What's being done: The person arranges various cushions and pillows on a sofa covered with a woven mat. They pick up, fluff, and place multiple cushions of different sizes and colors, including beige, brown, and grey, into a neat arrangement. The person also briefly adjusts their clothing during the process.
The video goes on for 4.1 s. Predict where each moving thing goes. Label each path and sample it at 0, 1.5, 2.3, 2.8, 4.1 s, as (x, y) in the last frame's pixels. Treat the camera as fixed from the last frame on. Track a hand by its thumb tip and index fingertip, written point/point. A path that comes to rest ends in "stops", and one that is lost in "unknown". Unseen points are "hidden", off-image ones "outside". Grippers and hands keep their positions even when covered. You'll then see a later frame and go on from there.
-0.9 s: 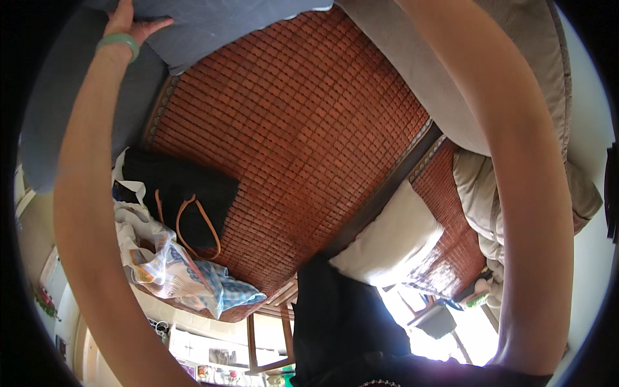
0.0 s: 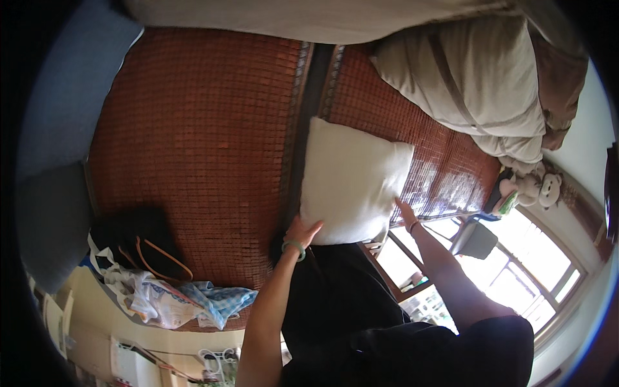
small cream cushion with pink patterned front: (353, 182) (472, 183) (488, 145) (478, 149) (478, 149)
white printed tote bag: (155, 298) (155, 298) (155, 298) (155, 298) (146, 313)
left hand: (320, 221)/(300, 216) (473, 171)/(468, 170) (500, 151)/(498, 136) (374, 185)/(363, 175) (166, 339)/(168, 330)
right hand: (393, 196)/(393, 201) (502, 190)/(491, 186) (507, 151)/(485, 140) (433, 163)/(413, 156) (171, 332)/(169, 328)

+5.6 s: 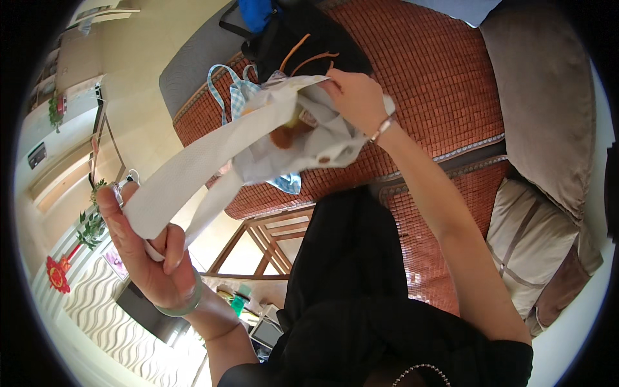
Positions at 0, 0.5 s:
white printed tote bag: (295, 131) (275, 118)
left hand: (112, 226)/(108, 185) (188, 182)/(195, 169)
right hand: (324, 84)/(329, 81) (334, 47)/(338, 54)

